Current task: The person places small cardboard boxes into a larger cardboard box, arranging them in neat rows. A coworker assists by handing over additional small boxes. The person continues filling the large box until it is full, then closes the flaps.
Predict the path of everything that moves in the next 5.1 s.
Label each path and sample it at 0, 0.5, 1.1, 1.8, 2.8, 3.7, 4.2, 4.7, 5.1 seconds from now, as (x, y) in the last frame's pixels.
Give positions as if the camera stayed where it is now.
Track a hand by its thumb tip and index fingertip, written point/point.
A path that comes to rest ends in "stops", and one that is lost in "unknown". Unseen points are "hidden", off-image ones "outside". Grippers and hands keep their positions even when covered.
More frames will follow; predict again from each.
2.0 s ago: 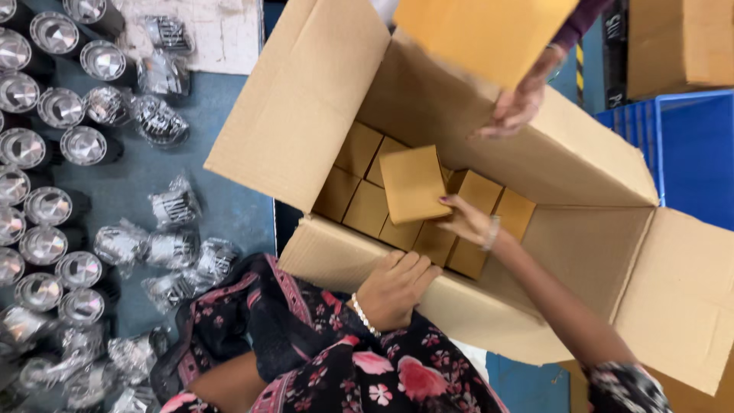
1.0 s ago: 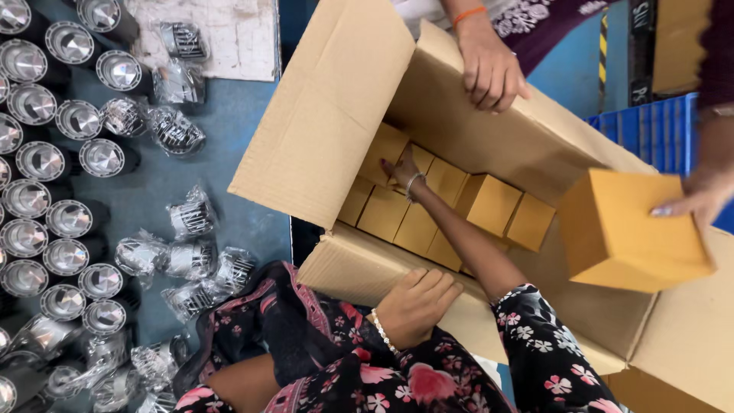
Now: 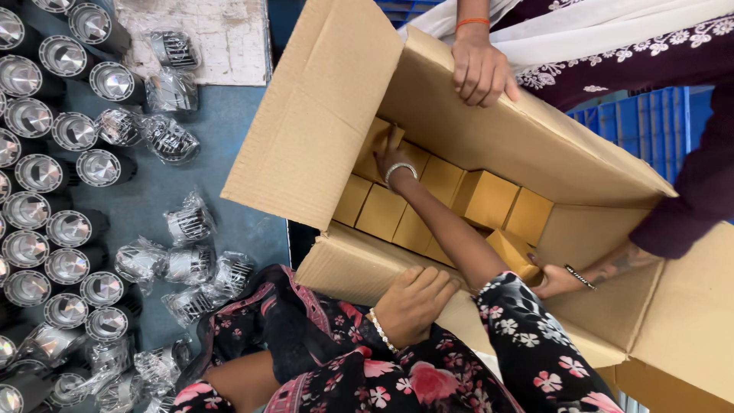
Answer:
left hand: (427, 315)/(455, 281) (439, 316)/(458, 282) (451, 312)/(469, 274) (437, 279)/(443, 272) (441, 284)/(444, 276) (449, 303)/(453, 280) (449, 298)/(471, 274) (437, 306)/(461, 273) (459, 271)/(442, 266)
right hand: (373, 154)/(385, 128) (389, 156)/(407, 123) (505, 266)/(511, 248) (466, 308)/(476, 277) (463, 302)/(460, 269) (453, 308)/(441, 254) (457, 306)/(444, 247) (460, 286)/(463, 231) (545, 217)/(509, 182)

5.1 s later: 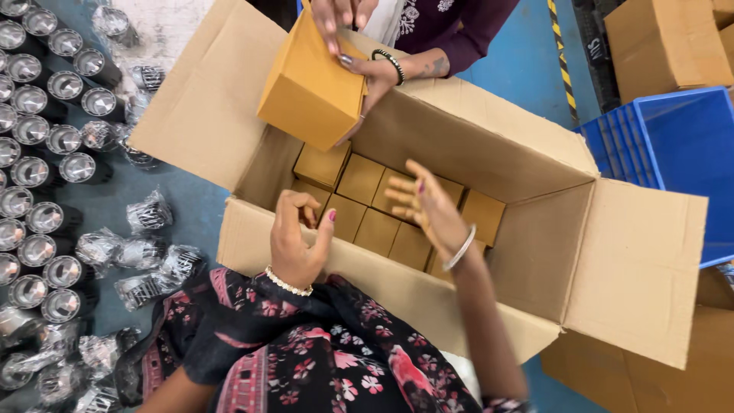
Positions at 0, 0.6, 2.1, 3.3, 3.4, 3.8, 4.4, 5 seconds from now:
small yellow-brown cardboard box: (313, 83) (346, 151) (301, 195) stops
small yellow-brown cardboard box: hidden hidden hidden (366, 181) (367, 175) (358, 160) (361, 157) (359, 166)
left hand: (330, 214)/(314, 208) (359, 235)/(350, 240) (358, 236)/(349, 242) (355, 226)/(348, 230) (357, 228)/(348, 234) (360, 235)/(348, 245) (354, 235)/(343, 243) (357, 234)/(349, 240)
right hand: (421, 180)/(409, 164) (393, 149)/(374, 148) (311, 206)/(322, 215) (404, 169)/(403, 165) (405, 166)/(404, 164) (394, 163)/(392, 163) (378, 167)/(377, 178) (368, 203)/(391, 187)

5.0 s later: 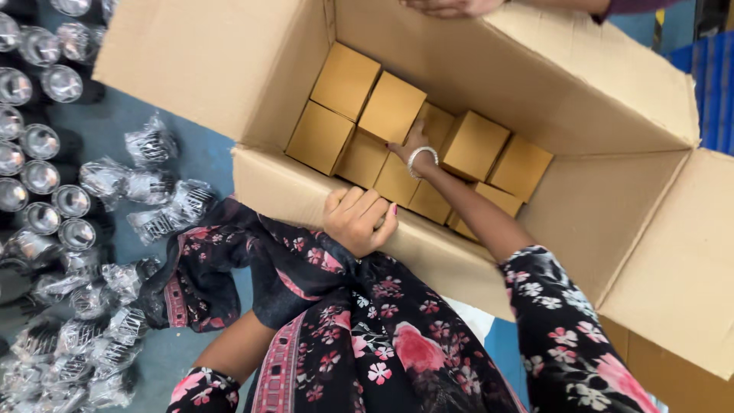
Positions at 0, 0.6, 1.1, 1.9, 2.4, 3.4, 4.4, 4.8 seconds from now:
small yellow-brown cardboard box: hidden hidden (468, 27) (450, 119) (410, 153) (371, 170) (367, 154) (367, 154)
small yellow-brown cardboard box: hidden hidden hidden hidden hidden hidden (440, 55) (442, 133)
left hand: (392, 205)/(382, 213) (399, 208)/(389, 212) (407, 221)/(398, 222) (420, 205)/(431, 161) (399, 231)/(401, 223) (408, 231)/(401, 222) (392, 183)/(354, 136) (422, 181)/(379, 156)
right hand: (390, 144)/(417, 125) (393, 139)/(400, 136) (540, 90)/(469, 79) (470, 169)/(462, 137) (441, 153)/(429, 146) (376, 181)/(394, 199) (465, 45)/(497, 54) (449, 147)/(472, 100)

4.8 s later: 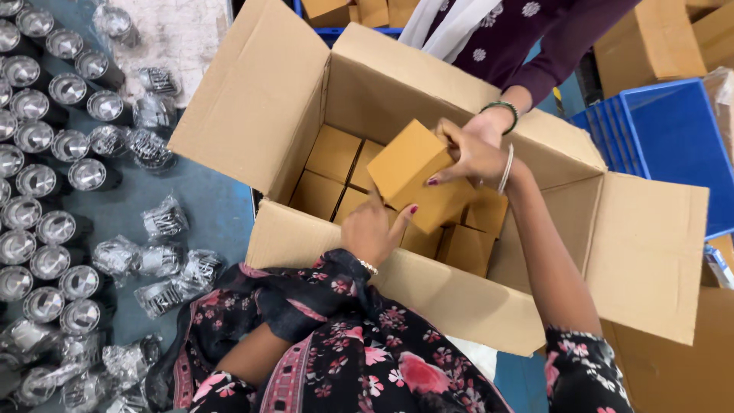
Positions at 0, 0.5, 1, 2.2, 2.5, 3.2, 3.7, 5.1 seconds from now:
small yellow-brown cardboard box: (421, 176) (395, 183) (417, 167) hidden hidden hidden (455, 165) (455, 165)
small yellow-brown cardboard box: hidden hidden (419, 174) (419, 174) (419, 174) (433, 178) (438, 206) (425, 225)
left hand: (411, 212)/(373, 200) (403, 222)/(391, 232) (405, 222)/(394, 235) (409, 224)/(398, 235) stops
right hand: (428, 181)/(438, 147) (393, 170)/(425, 165) (425, 162)/(455, 168) (410, 186)/(408, 181) (403, 176)/(399, 171) (477, 194)/(445, 199) (468, 211)/(446, 195) (437, 228)/(437, 234)

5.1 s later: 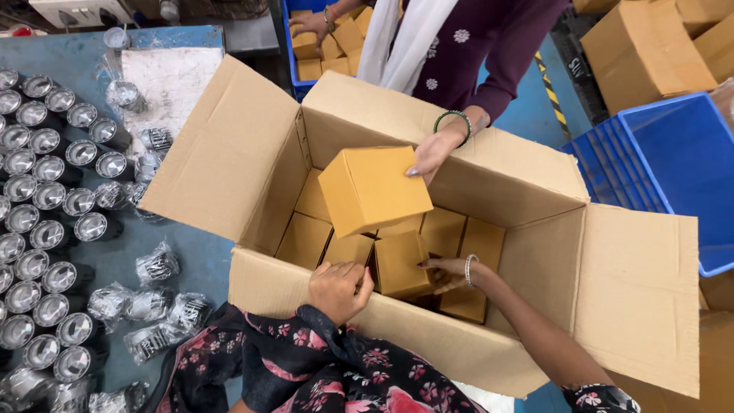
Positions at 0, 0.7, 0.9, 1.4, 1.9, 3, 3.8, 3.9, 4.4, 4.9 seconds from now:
small yellow-brown cardboard box: (403, 264) (392, 273) (391, 275) (383, 261) stops
small yellow-brown cardboard box: (375, 189) (375, 189) (375, 189) (375, 189) (388, 225) (416, 274) stops
left hand: (367, 270)/(358, 282) (368, 271)/(361, 281) (368, 272)/(361, 281) (365, 267)/(358, 276) (369, 252)/(343, 213) (358, 250)/(353, 239) (359, 253)/(355, 250) stops
right hand: (422, 265)/(424, 271) (392, 272)/(395, 274) (389, 271)/(397, 277) (442, 217)/(428, 217) (468, 194)/(423, 204) (444, 256)/(441, 256) (446, 244)/(436, 253) (446, 247)/(437, 252) (445, 247)/(439, 251) (439, 248)/(436, 252)

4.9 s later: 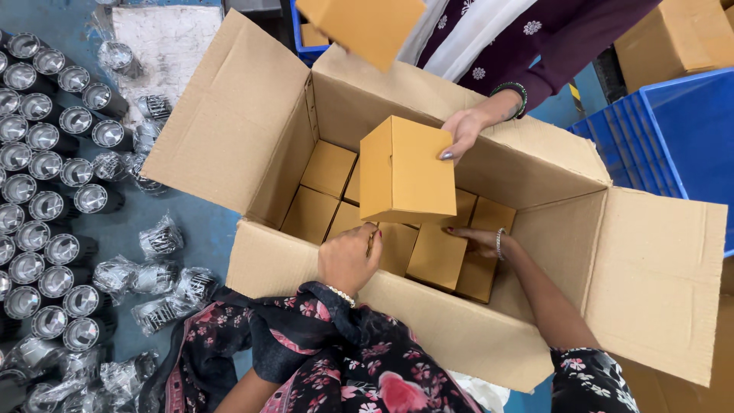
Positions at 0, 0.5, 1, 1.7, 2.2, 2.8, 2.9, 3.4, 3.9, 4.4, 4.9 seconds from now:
small yellow-brown cardboard box: (361, 23) (361, 23) (361, 23) (361, 23) (361, 23) (361, 23) (361, 23) (361, 23) (361, 23) (387, 145) (324, 173)
left hand: (378, 233)/(373, 231) (379, 231)/(374, 232) (376, 230)/(372, 230) (373, 231)/(370, 231) (379, 238)/(375, 237) (395, 247)/(389, 245) (397, 249)/(393, 245) (403, 246)/(391, 249) (400, 253)/(390, 255) (395, 262)/(389, 260) (318, 206)/(300, 174)
right hand: (451, 230)/(446, 233) (455, 232)/(451, 235) (459, 244)/(454, 244) (462, 239)/(469, 241) (420, 259)/(458, 241) (429, 228)/(452, 214) (423, 227)/(440, 213) (415, 227)/(424, 200) (426, 211)/(423, 208) (414, 182)/(397, 175) (376, 262)/(396, 202)

